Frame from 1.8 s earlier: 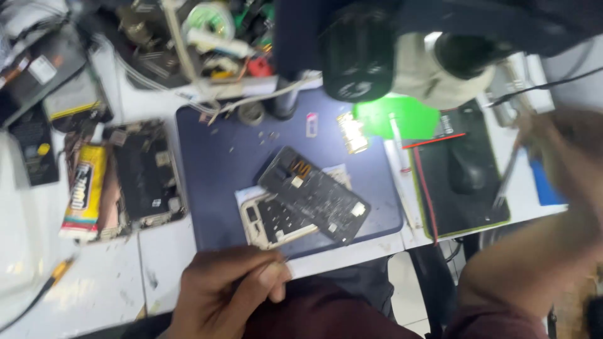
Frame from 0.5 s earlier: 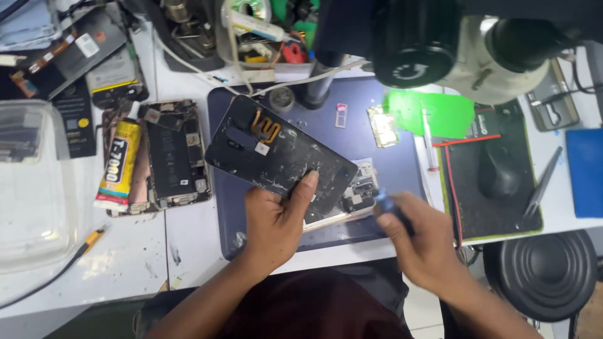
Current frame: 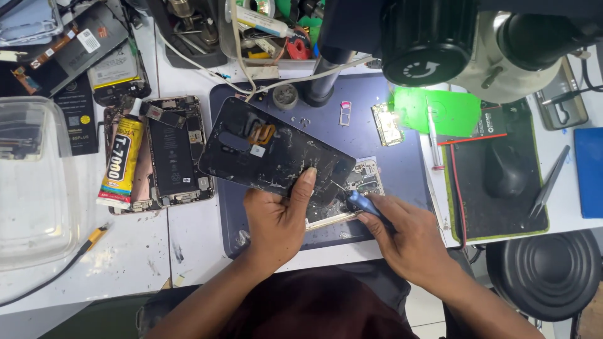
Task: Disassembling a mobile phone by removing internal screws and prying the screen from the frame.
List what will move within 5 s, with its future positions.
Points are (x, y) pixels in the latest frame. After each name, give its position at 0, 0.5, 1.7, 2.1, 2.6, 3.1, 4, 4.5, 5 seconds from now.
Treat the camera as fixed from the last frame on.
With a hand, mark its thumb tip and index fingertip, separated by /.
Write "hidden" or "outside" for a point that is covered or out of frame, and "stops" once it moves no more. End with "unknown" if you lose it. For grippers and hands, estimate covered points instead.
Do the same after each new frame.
blue-handled screwdriver: (359, 201) (359, 201) (355, 202) (350, 209) (353, 205) (351, 208) (353, 214) (363, 201) (366, 199)
left hand: (313, 175)/(316, 188) (311, 172)/(299, 212) (313, 174)/(298, 216) (312, 172)/(301, 213) (311, 172)/(318, 170) (313, 172)/(323, 182) (302, 166)/(310, 174) (311, 171)/(320, 179) (311, 173)/(319, 167)
right hand: (364, 217)/(364, 201) (365, 216)/(361, 204) (361, 218)/(363, 202) (357, 225)/(358, 203) (359, 225)/(357, 197) (358, 226)/(355, 198) (362, 231)/(357, 204) (370, 218)/(368, 193) (372, 214)/(371, 189)

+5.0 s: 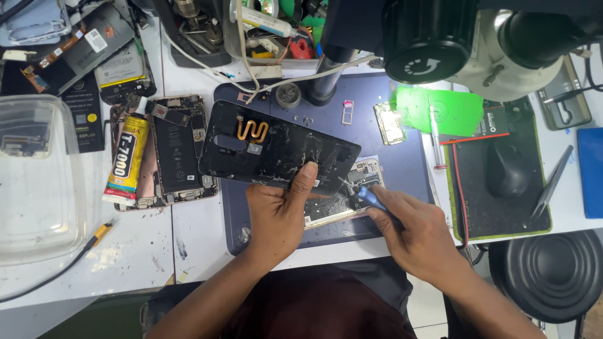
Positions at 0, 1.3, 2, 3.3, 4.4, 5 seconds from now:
black phone panel with orange flex cable: (278, 151) (346, 180) (334, 153) (339, 160) (355, 166) (357, 170)
blue-handled screwdriver: (367, 196) (425, 182) (416, 194) (382, 198) (369, 203) (367, 204)
left hand: (314, 169)/(322, 164) (333, 194)/(337, 185) (312, 173)/(307, 162) (304, 172)/(308, 161) (324, 180)/(334, 184) (328, 181)/(339, 173)
right hand: (374, 211)/(373, 187) (387, 198)/(398, 206) (410, 208)/(408, 220) (384, 206)/(392, 197) (371, 215)/(378, 205) (367, 214)/(376, 205)

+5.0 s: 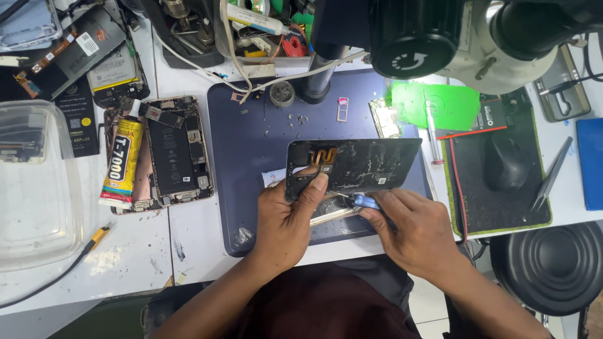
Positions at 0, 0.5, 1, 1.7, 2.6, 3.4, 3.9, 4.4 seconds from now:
black phone panel with orange flex cable: (351, 167) (350, 165) (345, 158) (350, 142) (350, 142) (359, 156) (359, 162) (343, 172)
blue-handled screwdriver: (364, 201) (362, 202) (369, 201) (360, 199) (356, 204) (349, 208) (353, 207) (388, 213)
left hand: (322, 179)/(334, 170) (318, 178)/(328, 170) (317, 176)/(325, 185) (319, 178)/(330, 170) (319, 179)/(329, 173) (326, 180)/(326, 199) (323, 182)/(334, 184) (321, 180)/(313, 183)
right hand: (364, 211)/(372, 202) (361, 212)/(369, 201) (371, 212)/(372, 202) (362, 210)/(368, 193) (357, 213)/(365, 195) (351, 218)/(354, 192) (354, 212)/(355, 199) (389, 227)/(383, 213)

